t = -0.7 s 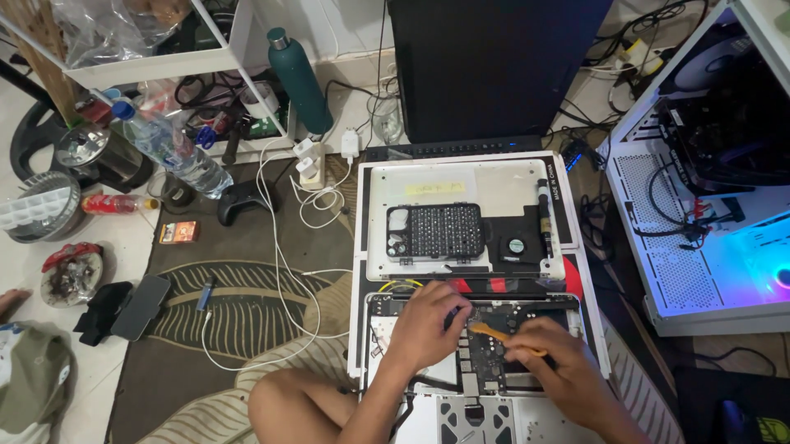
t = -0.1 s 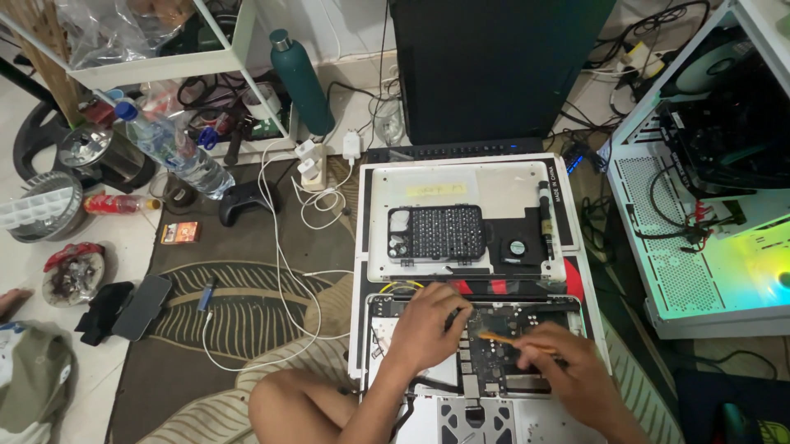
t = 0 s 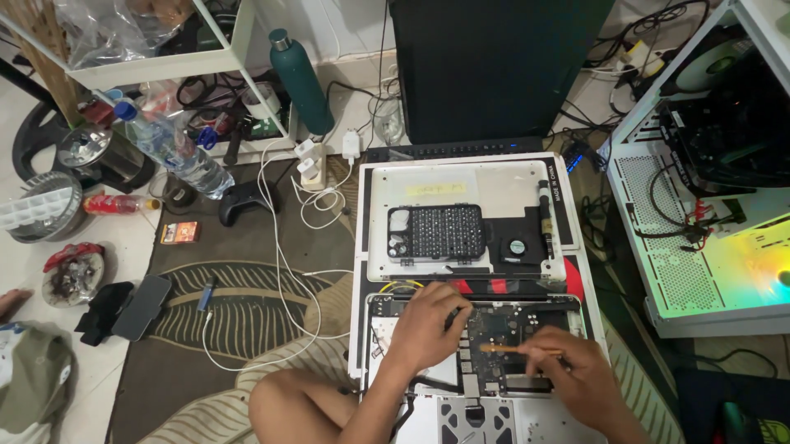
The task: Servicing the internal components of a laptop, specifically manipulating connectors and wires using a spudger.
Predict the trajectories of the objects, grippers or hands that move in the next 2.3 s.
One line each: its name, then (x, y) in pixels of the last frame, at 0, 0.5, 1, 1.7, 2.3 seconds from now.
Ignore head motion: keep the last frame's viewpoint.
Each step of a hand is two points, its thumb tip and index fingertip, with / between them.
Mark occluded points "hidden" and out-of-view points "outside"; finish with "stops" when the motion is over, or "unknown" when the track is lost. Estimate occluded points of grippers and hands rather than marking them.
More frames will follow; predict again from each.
small orange-handled brush: (520, 350) (534, 349) (543, 348) (558, 337) (549, 340)
right hand: (532, 353)/(518, 352) (544, 349)/(534, 353) (556, 344)/(544, 352) (573, 337)/(559, 342) (563, 342)/(550, 344)

